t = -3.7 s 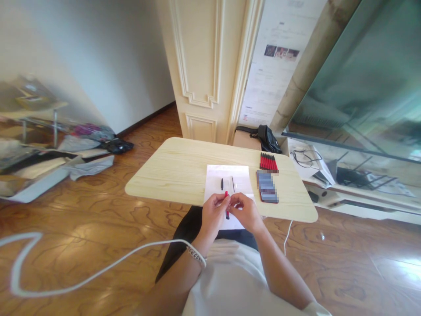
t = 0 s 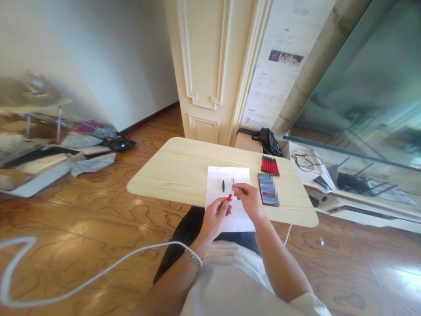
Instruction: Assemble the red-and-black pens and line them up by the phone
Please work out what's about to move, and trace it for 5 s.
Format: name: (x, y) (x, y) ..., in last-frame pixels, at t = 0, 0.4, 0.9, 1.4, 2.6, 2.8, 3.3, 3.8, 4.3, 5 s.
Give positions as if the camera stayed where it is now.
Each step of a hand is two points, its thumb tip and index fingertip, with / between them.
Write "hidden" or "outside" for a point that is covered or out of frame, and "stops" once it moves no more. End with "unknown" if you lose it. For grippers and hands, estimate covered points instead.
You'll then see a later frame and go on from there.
thin ink refill: (234, 183) (234, 183) (234, 183) (234, 182) (237, 187) (233, 192) (234, 193) (227, 189) (231, 189) (232, 190)
small metal spring: (229, 185) (229, 185) (229, 185) (229, 185) (229, 185) (229, 185) (229, 185) (230, 183) (237, 177) (237, 180)
right hand: (236, 190)/(233, 187) (235, 193)/(233, 191) (239, 191)/(235, 189) (235, 182)/(237, 184) (240, 183)/(238, 183) (237, 191)/(234, 190) (235, 196)/(233, 194) (231, 183)/(232, 184) (242, 176)/(241, 174) (240, 178)/(238, 175)

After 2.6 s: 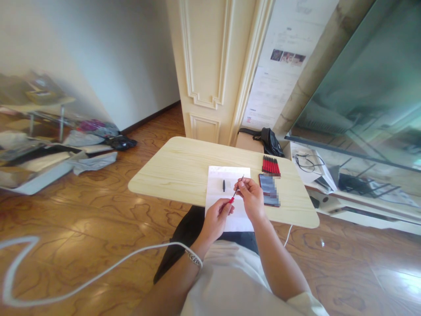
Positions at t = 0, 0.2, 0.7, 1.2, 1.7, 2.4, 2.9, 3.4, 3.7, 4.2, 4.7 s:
red pen barrel: (229, 205) (229, 203) (229, 203) (223, 200) (226, 203) (227, 203) (227, 203) (223, 202) (221, 200) (225, 202) (226, 202)
thin ink refill: (238, 187) (234, 192) (235, 193) (228, 189) (232, 189) (233, 190) (232, 191) (227, 189) (225, 188) (232, 188) (231, 189)
black pen grip tip: (224, 185) (224, 185) (224, 185) (224, 185) (224, 185) (224, 185) (224, 185) (224, 185) (223, 184) (239, 175) (237, 179)
small metal spring: (230, 185) (230, 185) (230, 185) (230, 183) (238, 177) (237, 180) (234, 184) (230, 184) (228, 182) (234, 183) (235, 184)
left hand: (231, 205)/(233, 202) (230, 205)/(233, 202) (231, 205)/(232, 203) (226, 203)/(228, 200) (229, 205)/(230, 202) (229, 205)/(230, 202) (230, 205)/(230, 202) (225, 204)/(227, 201) (223, 202)/(225, 201) (228, 204)/(229, 201) (228, 204)/(229, 202)
right hand: (241, 183)/(239, 183) (237, 191)/(235, 190) (235, 195)/(234, 194) (232, 183)/(233, 184) (243, 176)/(241, 173) (241, 178)/(239, 175) (236, 183)/(235, 180) (227, 183)/(228, 182) (223, 183)/(226, 184) (246, 170)/(245, 167) (243, 172)/(243, 169)

